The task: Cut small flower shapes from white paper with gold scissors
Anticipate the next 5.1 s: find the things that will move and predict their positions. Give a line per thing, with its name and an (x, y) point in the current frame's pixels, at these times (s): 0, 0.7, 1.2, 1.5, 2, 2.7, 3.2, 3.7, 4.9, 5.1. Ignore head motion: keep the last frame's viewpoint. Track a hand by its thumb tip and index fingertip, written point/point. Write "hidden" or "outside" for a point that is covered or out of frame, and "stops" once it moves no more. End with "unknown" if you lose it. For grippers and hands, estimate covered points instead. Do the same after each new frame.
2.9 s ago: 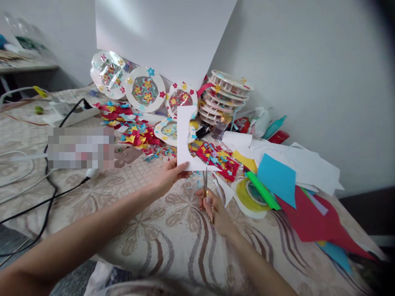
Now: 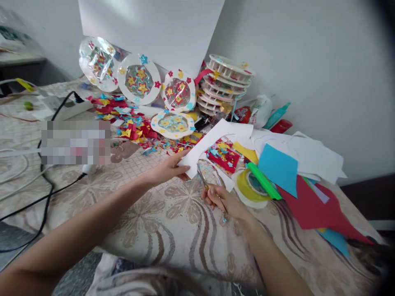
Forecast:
long white paper strip: (202, 146) (206, 149) (206, 149) (205, 150) (205, 150) (207, 150) (213, 155) (214, 155) (214, 159) (214, 158)
left hand: (192, 169)/(196, 151) (193, 167)/(193, 156) (193, 168)/(194, 157) (193, 167)/(194, 156) (193, 165)/(190, 158) (195, 170)/(196, 173) (198, 175)/(199, 176) (196, 174)/(197, 175) (197, 178)/(196, 183) (196, 177)/(196, 182)

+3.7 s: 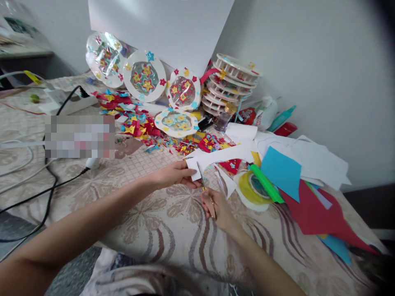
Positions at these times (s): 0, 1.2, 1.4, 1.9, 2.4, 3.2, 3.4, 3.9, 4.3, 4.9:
gold scissors: (204, 187) (203, 189) (203, 188) (202, 188) (203, 189) (208, 182) (213, 178) (211, 179) (218, 175) (220, 174)
long white paper strip: (218, 155) (218, 159) (218, 159) (216, 160) (218, 166) stops
small white paper piece: hidden hidden hidden hidden hidden (193, 175) (194, 175) (198, 184) (200, 178) (200, 178)
left hand: (199, 174)/(200, 175) (200, 178)/(199, 183) (199, 177)/(199, 182) (199, 178)/(199, 181) (201, 183)/(199, 187) (196, 183)/(195, 185) (198, 184)/(196, 185) (198, 184)/(203, 176) (197, 181)/(199, 172) (199, 174)/(193, 175)
right hand: (200, 191)/(203, 204) (202, 191)/(202, 204) (199, 191)/(203, 205) (204, 189)/(199, 204) (203, 188)/(200, 204) (207, 181)/(201, 197) (204, 184)/(203, 192) (202, 189)/(203, 193) (208, 182)/(208, 186) (211, 180)/(210, 186)

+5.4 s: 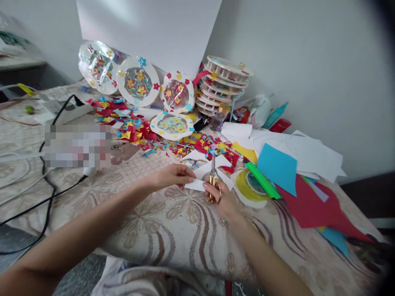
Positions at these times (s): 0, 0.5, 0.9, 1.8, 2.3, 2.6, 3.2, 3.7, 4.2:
gold scissors: (213, 175) (211, 177) (207, 179) (201, 187) (200, 188) stops
small white paper piece: (196, 185) (195, 184) (192, 182) (189, 170) (189, 171) (189, 171) (189, 173) (189, 173) (192, 175)
left hand: (196, 180)/(194, 182) (196, 179)/(194, 182) (197, 183)/(193, 187) (194, 169)/(191, 173) (194, 170)/(190, 174) (194, 171)/(189, 176) (194, 172)/(188, 177) (193, 175)/(197, 163) (192, 180)/(198, 172)
right hand: (204, 183)/(205, 186) (202, 185)/(206, 190) (204, 184)/(200, 191) (198, 191)/(199, 201) (198, 193)/(204, 203) (198, 192)/(197, 201) (197, 193)/(201, 205) (196, 193)/(202, 206) (194, 195)/(203, 208)

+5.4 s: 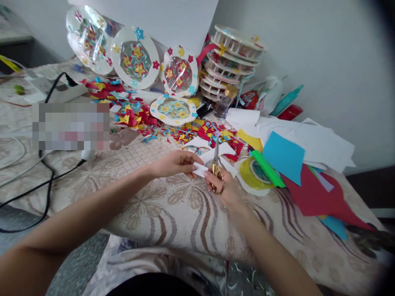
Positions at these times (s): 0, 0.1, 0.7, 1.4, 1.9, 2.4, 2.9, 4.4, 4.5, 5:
gold scissors: (216, 164) (217, 165) (205, 174) (203, 174) (202, 172) (201, 175) (201, 175) (196, 187) stops
small white paper piece: (200, 170) (200, 170) (190, 146) (194, 154) (194, 155) (192, 156) (184, 159) (189, 149) (189, 149) (193, 154)
small white paper piece: hidden hidden (188, 165) (188, 165) (188, 165) (188, 165) (188, 165) (192, 161) (191, 160) (197, 155)
left hand: (198, 170)/(203, 165) (198, 169)/(201, 165) (188, 147)/(185, 147) (194, 155)/(189, 155) (196, 156)/(190, 156) (195, 158)/(190, 157) (188, 159)/(183, 162) (185, 149)/(187, 148) (186, 151)/(187, 149) (191, 155)/(191, 156)
right hand: (205, 171)/(207, 175) (206, 170)/(207, 174) (202, 178)/(197, 184) (200, 178)/(198, 188) (200, 178)/(198, 188) (198, 176)/(201, 190) (198, 176)/(202, 192) (190, 169)/(188, 166) (191, 169)/(188, 166) (195, 158)/(197, 157)

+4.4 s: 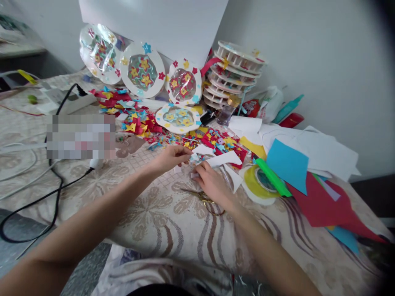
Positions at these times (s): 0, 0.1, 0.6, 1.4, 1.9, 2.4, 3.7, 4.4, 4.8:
small white paper piece: (194, 157) (195, 157) (198, 162) (196, 159) (196, 158) (199, 164) (200, 163) stops
small white paper piece: (197, 169) (197, 168) (203, 164) (206, 163) (205, 166) (202, 165) hidden hidden hidden
left hand: (191, 158)/(192, 156) (191, 159)/(192, 157) (197, 164)/(196, 164) (195, 158)/(193, 160) (196, 158)/(193, 160) (199, 164)/(196, 164) stops
right hand: (195, 177)/(193, 174) (196, 177)/(193, 174) (201, 167)/(202, 165) (210, 161)/(209, 160) (207, 161)/(208, 162) (204, 162)/(205, 163) (205, 162)/(203, 158) (206, 162)/(205, 156) (209, 160)/(211, 158)

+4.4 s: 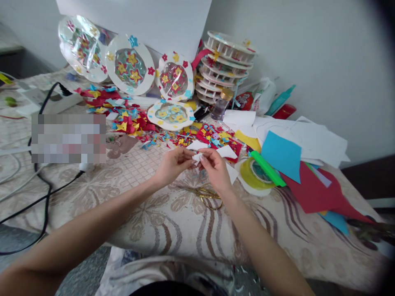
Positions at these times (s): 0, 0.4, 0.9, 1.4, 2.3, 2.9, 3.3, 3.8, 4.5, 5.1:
gold scissors: (199, 192) (199, 192) (199, 192) (199, 192) (199, 192) (199, 192) (199, 192) (199, 192) (199, 192) (212, 171)
small white paper piece: (196, 157) (197, 158) (194, 156) (197, 159) (197, 158) (196, 159) (194, 159) (196, 157) (191, 152) (183, 141)
small white paper piece: hidden hidden (201, 157) hidden hidden hidden hidden hidden hidden (171, 166)
left hand: (198, 162)/(195, 158) (197, 161)/(194, 158) (195, 158)/(192, 157) (196, 159)/(196, 158) (198, 166)/(199, 159) (196, 161)/(196, 159) (197, 161)/(197, 159) (197, 160)/(197, 158) (191, 155)/(191, 153) (182, 143)/(181, 142)
right hand: (201, 158)/(200, 152) (204, 156)/(206, 154) (205, 155)/(207, 156) (201, 156)/(204, 157) (201, 157)/(204, 155) (199, 158)/(199, 154) (198, 158)/(198, 155) (208, 154)/(202, 158) (204, 171)/(206, 175) (213, 182)/(210, 176)

